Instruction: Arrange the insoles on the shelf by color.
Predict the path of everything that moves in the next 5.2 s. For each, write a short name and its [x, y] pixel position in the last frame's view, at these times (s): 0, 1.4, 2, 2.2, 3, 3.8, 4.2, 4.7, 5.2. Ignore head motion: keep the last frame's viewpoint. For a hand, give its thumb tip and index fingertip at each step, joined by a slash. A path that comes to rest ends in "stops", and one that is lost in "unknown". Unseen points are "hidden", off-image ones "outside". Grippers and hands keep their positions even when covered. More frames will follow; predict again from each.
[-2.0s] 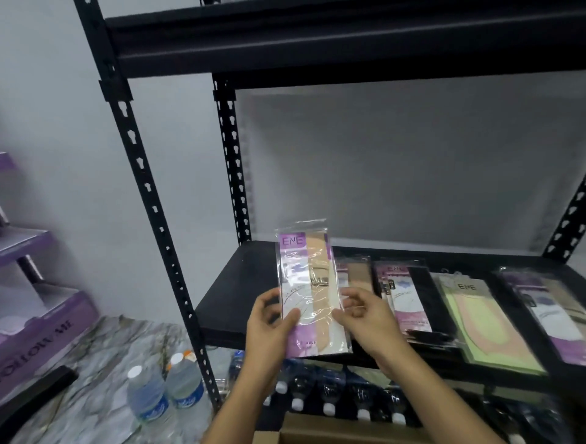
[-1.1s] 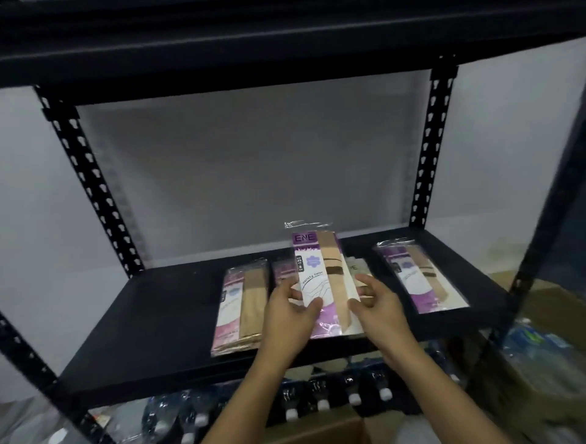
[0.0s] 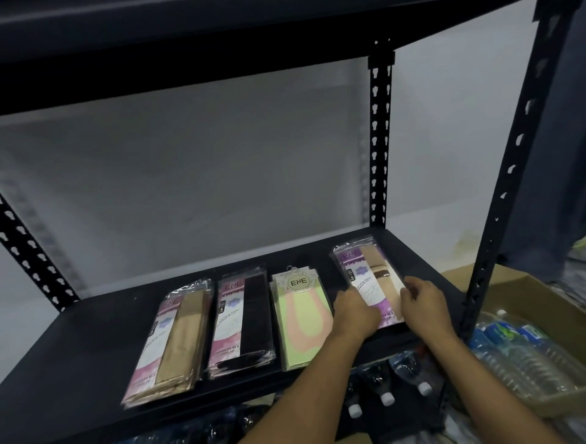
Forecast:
pink-label beige insole stack: [171, 341] [169, 336] [178, 331] [178, 331] [137, 330] [124, 334] stops
left hand: [378, 309]/[367, 297] [144, 371]/[139, 351] [151, 367]/[147, 344] [149, 367]/[142, 345] [87, 369]/[103, 351] [96, 356]/[89, 333] [219, 344]/[217, 327] stops
right hand: [404, 293]/[406, 282] [156, 365]/[188, 329] [161, 369]/[188, 338] [164, 368]/[194, 333] [116, 365]/[138, 337] [139, 345]/[154, 319] [245, 323]/[257, 305] [243, 332]/[254, 311] [245, 323]/[259, 311]

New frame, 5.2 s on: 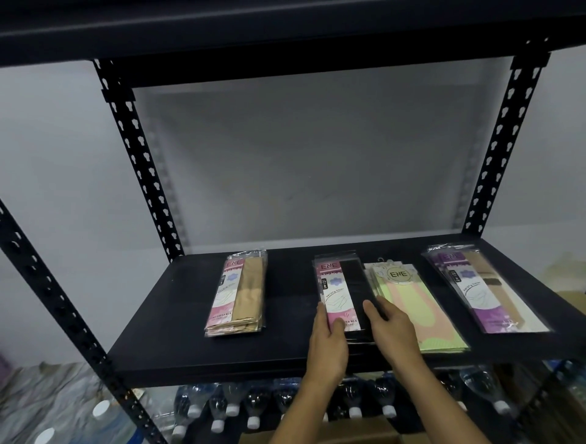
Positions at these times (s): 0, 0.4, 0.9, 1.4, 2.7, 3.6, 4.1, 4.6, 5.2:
pink-label black insole stack: [344, 294] [333, 293] [312, 283] [313, 283] [316, 288] stops
green and pink insole stack: [417, 305] [417, 305] [417, 305] [417, 305] [411, 300] [406, 293] [401, 291] [383, 282] [385, 283]
left hand: [340, 317]/[328, 297] [325, 318]/[320, 297] [298, 303]/[293, 286] [300, 297]/[283, 287] [411, 325]/[393, 305] [406, 307]/[391, 289] [403, 305]/[385, 288] [383, 294]/[366, 277] [459, 323]/[439, 290]
right hand: [367, 301]/[372, 293] [352, 309]/[355, 295] [324, 295]/[338, 280] [325, 291]/[345, 280] [437, 324]/[436, 303] [427, 314]/[431, 291] [426, 313]/[426, 292] [406, 300]/[405, 282] [479, 290]/[480, 273]

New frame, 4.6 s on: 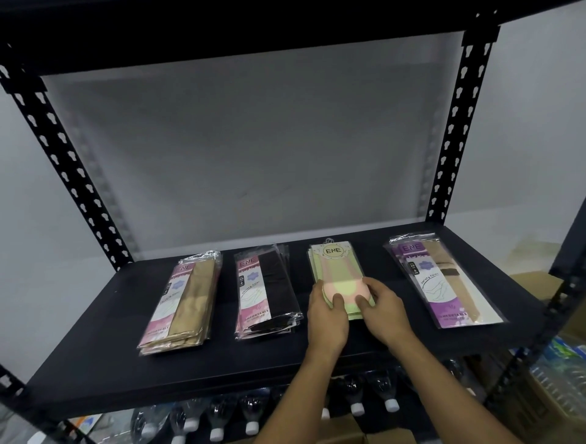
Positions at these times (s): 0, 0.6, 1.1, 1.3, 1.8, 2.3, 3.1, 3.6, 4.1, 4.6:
purple-label beige insole pack: [442, 280] [442, 280] [438, 278] [432, 276] [405, 269] stops
left hand: [336, 294]/[321, 276] [408, 323]/[388, 288] [478, 318]/[452, 290] [469, 314]/[448, 289] [441, 302]/[420, 280] [364, 312]/[348, 290] [340, 312]/[326, 288] [343, 353]/[336, 321] [258, 318]/[237, 302] [249, 314]/[235, 296]
right hand: [360, 298]/[362, 278] [430, 285]/[431, 266] [479, 302]/[482, 286] [472, 303]/[475, 283] [439, 295]/[437, 277] [371, 294]/[373, 272] [357, 311]/[363, 288] [338, 301]/[342, 276] [277, 308]/[295, 286] [274, 309]/[290, 286]

